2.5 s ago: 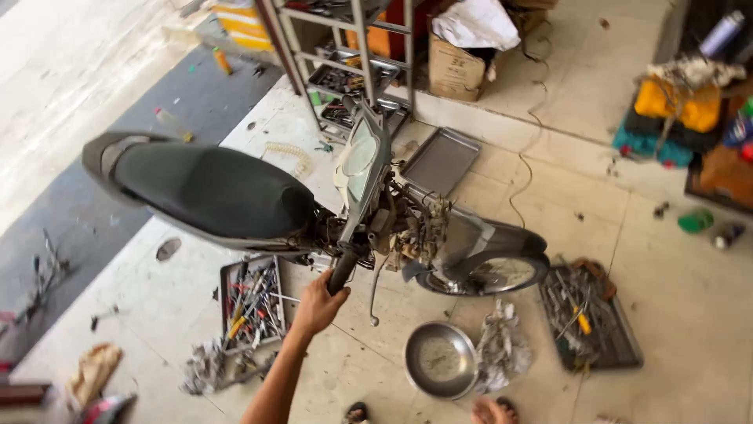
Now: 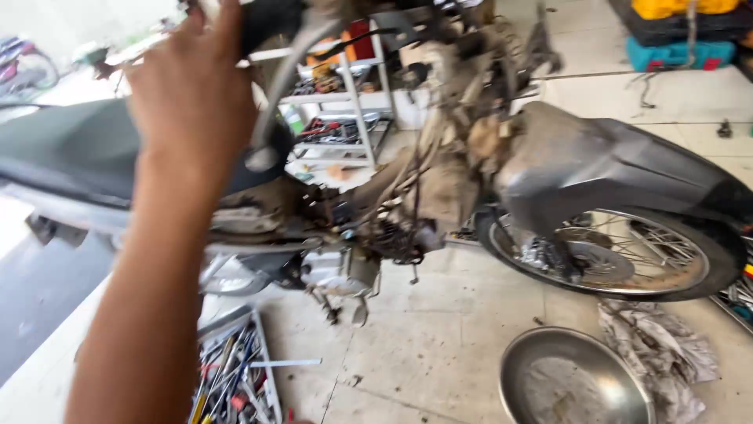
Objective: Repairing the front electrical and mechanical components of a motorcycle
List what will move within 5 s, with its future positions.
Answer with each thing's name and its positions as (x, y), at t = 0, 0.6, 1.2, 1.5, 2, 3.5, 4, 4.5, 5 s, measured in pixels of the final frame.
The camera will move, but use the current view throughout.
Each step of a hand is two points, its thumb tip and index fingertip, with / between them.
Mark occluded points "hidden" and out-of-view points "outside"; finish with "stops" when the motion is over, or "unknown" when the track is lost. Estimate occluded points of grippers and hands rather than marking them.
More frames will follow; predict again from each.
silver brake lever: (280, 88) (280, 88) (280, 88) (280, 88) (280, 88) (151, 106) (160, 118) stops
left hand: (181, 70)/(179, 22) (156, 101)/(138, 83) outside/(103, 176) (312, 250)/(316, 249) (302, 242)/(303, 248) (117, 51)/(131, 41) (133, 62)/(143, 53) (140, 78)/(140, 67) (134, 74)/(131, 70)
right hand: (677, 387)/(676, 357) (363, 334)/(348, 300) (371, 280)/(356, 255) (439, 236)/(430, 215) (421, 128)/(423, 107) (249, 83)/(255, 75) (233, 102)/(235, 51) (234, 95)/(237, 74) (230, 94)/(253, 87)

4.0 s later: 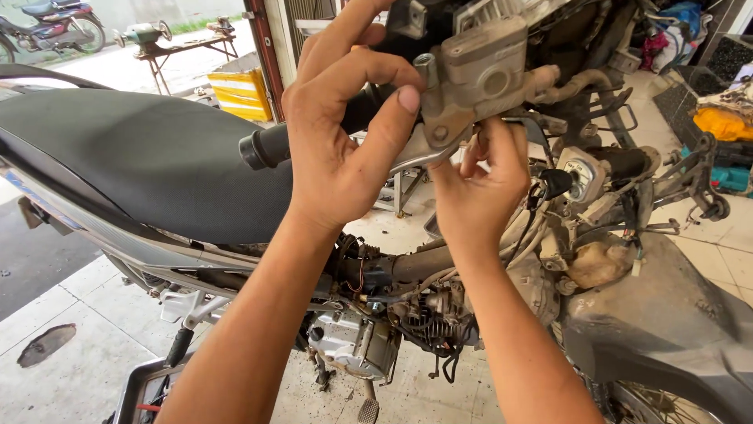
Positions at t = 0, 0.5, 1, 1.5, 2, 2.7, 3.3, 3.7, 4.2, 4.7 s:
silver brake lever: (402, 161) (418, 164) (408, 166) (424, 167) (426, 168) (420, 166) (414, 170) (432, 173) (383, 224) (383, 224)
left hand: (421, 102)/(422, 92) (413, 117)/(413, 105) (411, 113)/(408, 107) (421, 124)/(419, 122) (419, 124)/(420, 123) (418, 127)/(421, 119) (415, 119)/(419, 119) (435, 127)/(436, 115) (512, 288)/(527, 273) (513, 361)/(512, 352)
right hand: (429, 151)/(466, 107) (443, 148)/(462, 131) (436, 145)/(463, 146) (423, 160)/(441, 141) (452, 140)/(456, 121) (452, 147)/(457, 144) (436, 167)/(431, 145) (453, 365)/(443, 341) (587, 310)/(620, 288) (610, 293)/(627, 273)

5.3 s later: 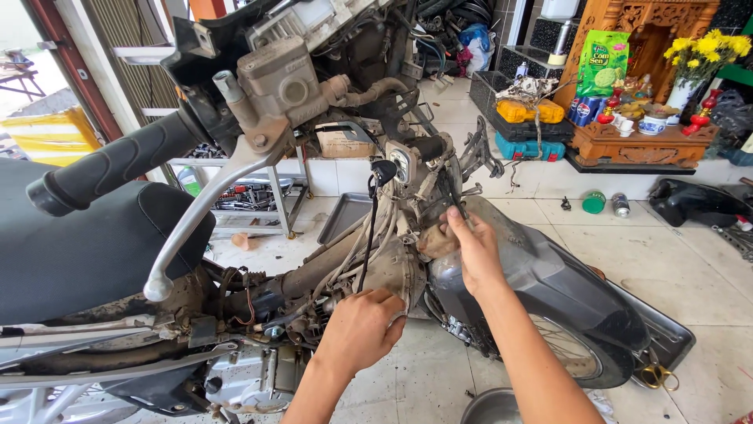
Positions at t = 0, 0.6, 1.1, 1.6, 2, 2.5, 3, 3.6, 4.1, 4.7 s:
tan rubber wiring boot: (438, 239) (432, 234) (432, 234) (432, 231) (432, 226) (433, 210) (433, 215) (444, 233) (450, 229) (447, 224)
left hand: (398, 319)/(394, 314) (402, 318)/(400, 309) (405, 317)/(402, 308) (408, 319)/(405, 312) (408, 309)/(408, 300) (404, 300)/(404, 293) (401, 270)/(405, 255) (432, 239)/(430, 228) (452, 216)/(437, 220) (438, 224)/(445, 211)
right hand: (450, 215)/(444, 221) (489, 192)/(447, 190) (448, 226)/(448, 198) (420, 250)/(446, 202) (439, 223)/(442, 214) (450, 200)/(461, 224) (448, 198)/(453, 212) (449, 250)/(448, 223) (452, 246)/(457, 221) (552, 252)/(564, 236)

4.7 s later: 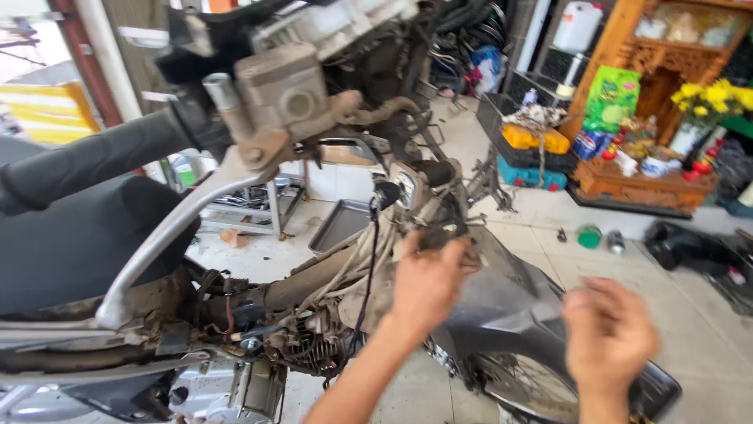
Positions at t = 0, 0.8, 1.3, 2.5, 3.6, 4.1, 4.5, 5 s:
brownish wiring connector socket: hidden hidden hidden hidden (486, 275) (485, 278) (483, 280) (455, 252)
left hand: (453, 254)/(461, 241) (428, 295)/(432, 288) (425, 269)/(430, 237) (425, 271)/(423, 259) (434, 270)/(435, 259) stops
right hand: (576, 299)/(591, 283) (458, 264)/(457, 257) (448, 274)/(449, 270) (447, 265)/(455, 259) (480, 278)/(476, 261) (477, 279)/(480, 269) (475, 284)/(480, 271) (461, 262)/(456, 245)

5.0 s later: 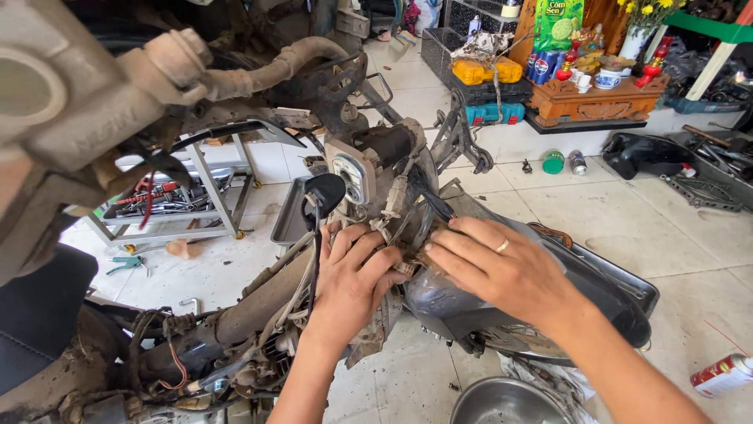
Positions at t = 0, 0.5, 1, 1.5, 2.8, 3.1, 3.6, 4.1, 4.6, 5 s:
dusty multi-pin wiring plug: (404, 269) (398, 251) (393, 253) (395, 251) (396, 252) (397, 255) (395, 250) (390, 249) (398, 248) (395, 253)
brownish wiring connector socket: (428, 252) (416, 247) (413, 248) (412, 250) (413, 247) (414, 248) (412, 247) (406, 246) (422, 241) (409, 252)
left hand: (412, 273)/(400, 257) (399, 255)/(396, 236) (393, 253)/(396, 238) (384, 249)/(392, 238) (398, 259)/(394, 242) (397, 266)/(390, 249) (394, 254)/(387, 240) (389, 255)/(384, 237) (400, 261)/(389, 234) (392, 260)/(388, 238)
right hand: (438, 264)/(429, 243) (423, 249)/(412, 232) (418, 244)/(400, 234) (420, 245)/(400, 235) (415, 257)/(416, 245) (415, 258)/(411, 245) (414, 257)/(411, 240) (418, 257)/(407, 238) (427, 260)/(412, 237) (429, 259)/(408, 244)

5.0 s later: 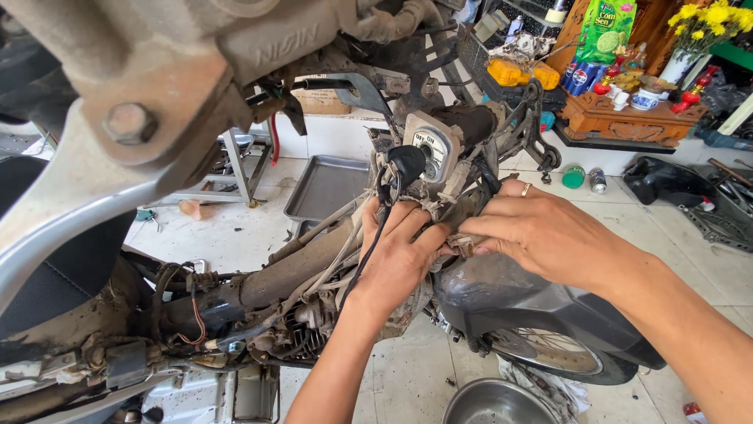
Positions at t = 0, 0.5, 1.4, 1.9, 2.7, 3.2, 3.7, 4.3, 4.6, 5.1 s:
tan rubber wiring boot: hidden hidden hidden hidden (482, 247) (474, 232) (483, 227) (489, 237) (503, 257) (499, 257)
left hand: (448, 247)/(447, 224) (452, 250)/(447, 230) (464, 243)/(453, 237) (465, 251)/(453, 240) (456, 273)/(455, 245) (467, 262)/(451, 247) (501, 233)/(475, 253) (582, 331)/(553, 288) (480, 255)/(481, 256) (465, 241)/(458, 242)
right hand: (488, 251)/(468, 234) (480, 255)/(470, 239) (485, 253)/(475, 248) (481, 263)/(479, 258) (476, 291)/(522, 216) (494, 239)/(515, 227) (499, 231)/(508, 217) (469, 271)/(477, 275) (473, 267)/(488, 262) (484, 261)/(504, 242)

